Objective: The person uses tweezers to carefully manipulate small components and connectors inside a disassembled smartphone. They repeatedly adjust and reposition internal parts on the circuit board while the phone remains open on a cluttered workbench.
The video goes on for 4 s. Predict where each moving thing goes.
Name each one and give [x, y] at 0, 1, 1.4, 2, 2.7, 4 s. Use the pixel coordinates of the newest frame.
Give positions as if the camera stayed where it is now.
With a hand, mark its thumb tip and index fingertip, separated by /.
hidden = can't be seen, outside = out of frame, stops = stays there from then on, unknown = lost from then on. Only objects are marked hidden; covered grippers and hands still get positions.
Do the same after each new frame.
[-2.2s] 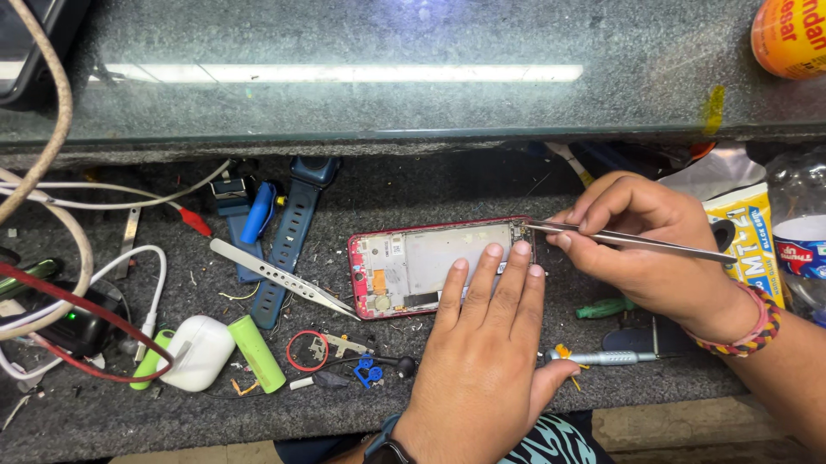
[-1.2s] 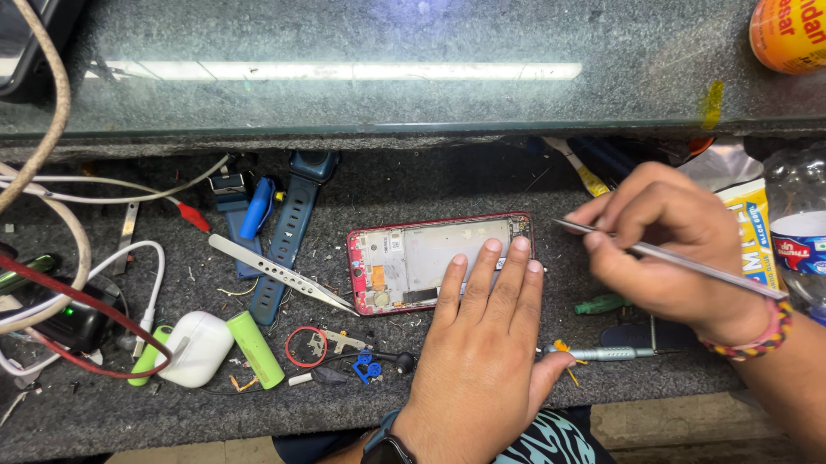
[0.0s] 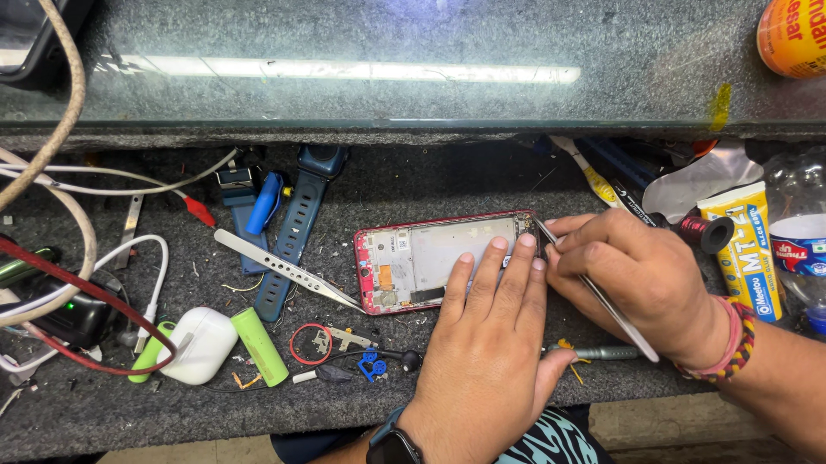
plain steel tweezers: [596, 290] [611, 259] [599, 254] [568, 255] [535, 249] [588, 261]
left hand: [570, 363]/[535, 261] [568, 366]/[537, 275] [568, 366]/[537, 272] [565, 367]/[536, 284] [560, 369]/[531, 287] [565, 361]/[535, 281]
right hand: [548, 265]/[563, 262] [544, 245]/[570, 250] [539, 248]/[558, 247] [518, 256]/[535, 250] [484, 253]/[504, 247] [524, 257]/[547, 251]

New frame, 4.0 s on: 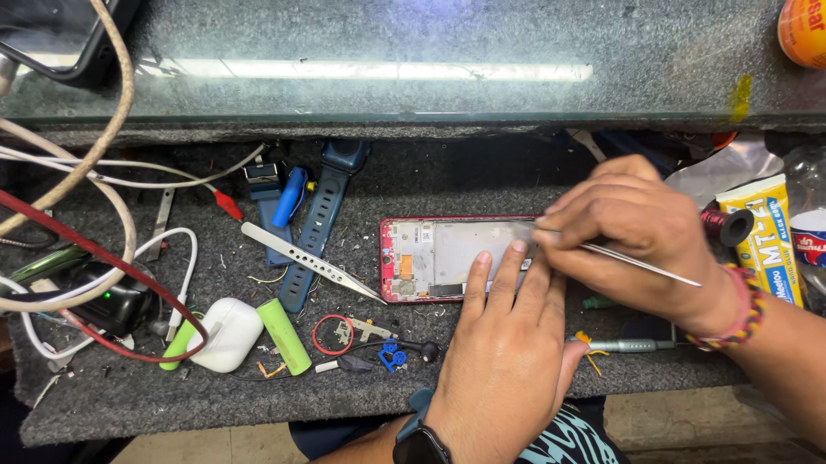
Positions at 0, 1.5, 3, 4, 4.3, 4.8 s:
plain steel tweezers: [609, 254] [623, 243] [630, 307] [638, 297] stops
left hand: [584, 354]/[554, 274] [569, 355]/[548, 280] [470, 316]/[476, 265] [474, 319]/[476, 265] stops
right hand: [543, 250]/[567, 244] [554, 247]/[575, 244] [562, 314]/[588, 307] [570, 310]/[599, 304] [571, 311]/[596, 304] [565, 312]/[586, 304]

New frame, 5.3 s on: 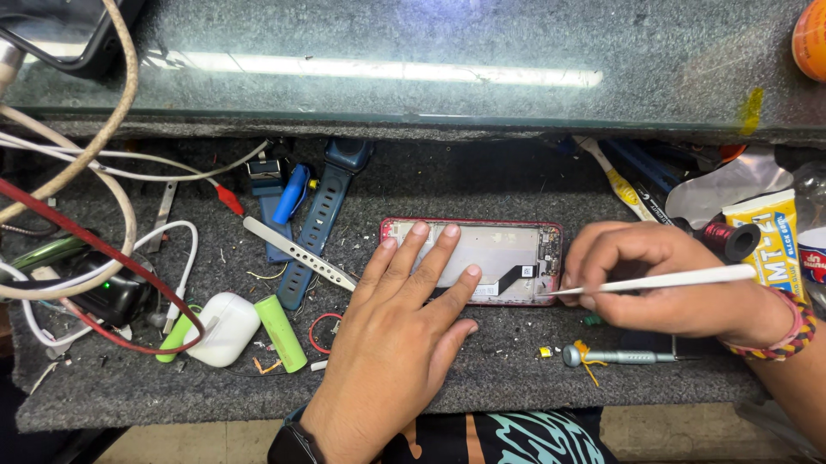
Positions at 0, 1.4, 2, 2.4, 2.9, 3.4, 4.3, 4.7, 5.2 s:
plain steel tweezers: [652, 282] [584, 238] [629, 254] [604, 286] [645, 295] [627, 270] [620, 268] [619, 267] [641, 270]
left hand: [474, 329]/[477, 273] [473, 330]/[477, 273] [474, 330]/[478, 270] [489, 342]/[482, 284] [486, 361]/[484, 343] [487, 338]/[491, 292] [483, 337]/[490, 293] [463, 327]/[490, 286] [455, 327]/[486, 281]
right hand: [591, 307]/[597, 302] [571, 270]/[563, 257] [581, 298]/[588, 279] [556, 319]/[572, 297] [577, 328]/[586, 317] [571, 301]/[578, 287] [568, 299]/[578, 287] [571, 298]/[581, 290] [589, 309]/[597, 298]

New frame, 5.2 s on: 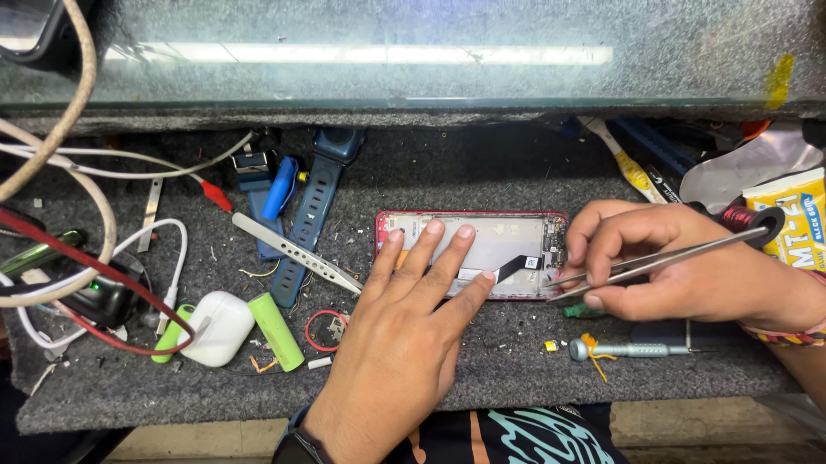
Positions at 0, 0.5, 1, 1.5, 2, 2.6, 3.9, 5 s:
plain steel tweezers: [656, 262] [640, 260] [639, 257] [644, 269] [645, 269] [588, 258] [584, 220] [555, 224]
right hand: [599, 304]/[608, 292] [586, 301]/[591, 294] [586, 299]/[592, 295] [589, 306]/[601, 302] [588, 309]/[602, 304] [588, 277]/[598, 235] [573, 262]/[560, 240] [550, 275]/[534, 257]

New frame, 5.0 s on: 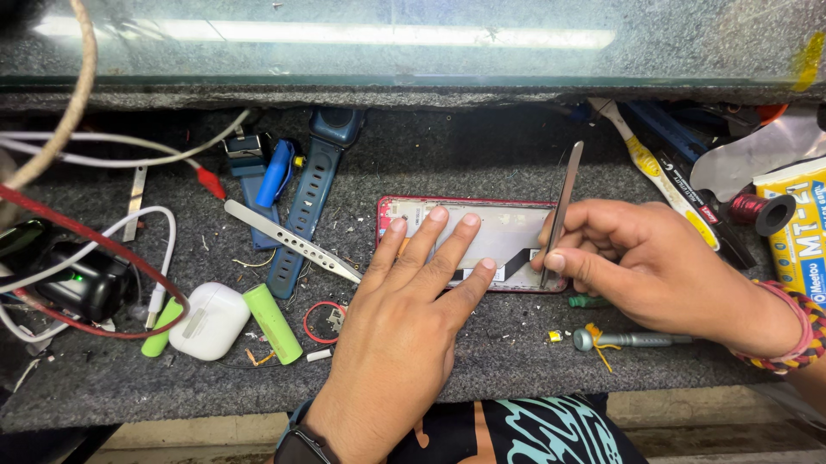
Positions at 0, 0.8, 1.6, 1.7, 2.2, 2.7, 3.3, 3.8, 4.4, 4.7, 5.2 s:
plain steel tweezers: [561, 214] [550, 300] [572, 209] [572, 209] [569, 210] [562, 212] [584, 222] [588, 221] [590, 227] [582, 216] [585, 214]
right hand: [555, 266]/[539, 248] [554, 306]/[543, 282] [565, 258]/[552, 251] [564, 257]/[553, 249] [560, 255]/[549, 244] [559, 247]/[548, 252] [569, 269]/[555, 248] [571, 267]/[556, 246] [571, 275]/[558, 251] [564, 268]/[551, 248] [562, 261]/[558, 254]

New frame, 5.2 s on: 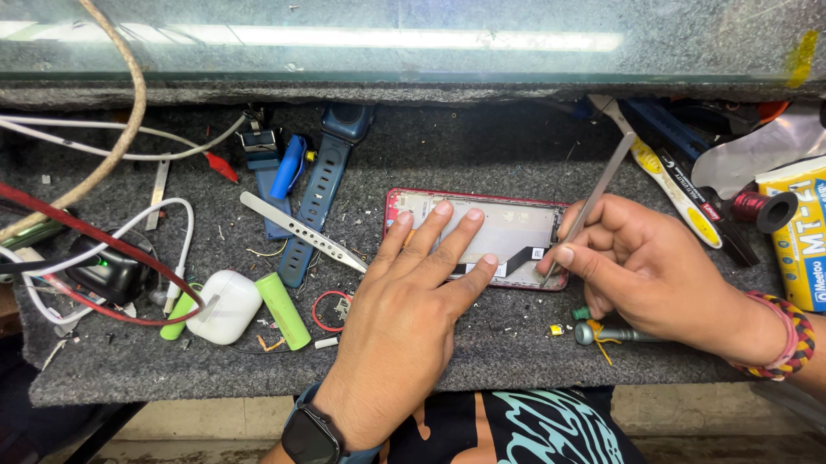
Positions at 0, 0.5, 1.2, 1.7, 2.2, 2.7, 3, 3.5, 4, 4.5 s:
plain steel tweezers: [589, 208] [627, 209] [628, 225] [629, 226] [614, 220] [590, 243] [628, 218] [652, 260] [653, 244] [654, 241]
right hand: [565, 254]/[562, 247] [598, 263]/[595, 254] [590, 272]/[576, 248] [593, 260]/[587, 243] [578, 257]/[574, 244] [569, 280]/[564, 270] [602, 259]/[598, 239] [592, 292]/[615, 276] [588, 275]/[611, 266] [592, 273]/[610, 260]

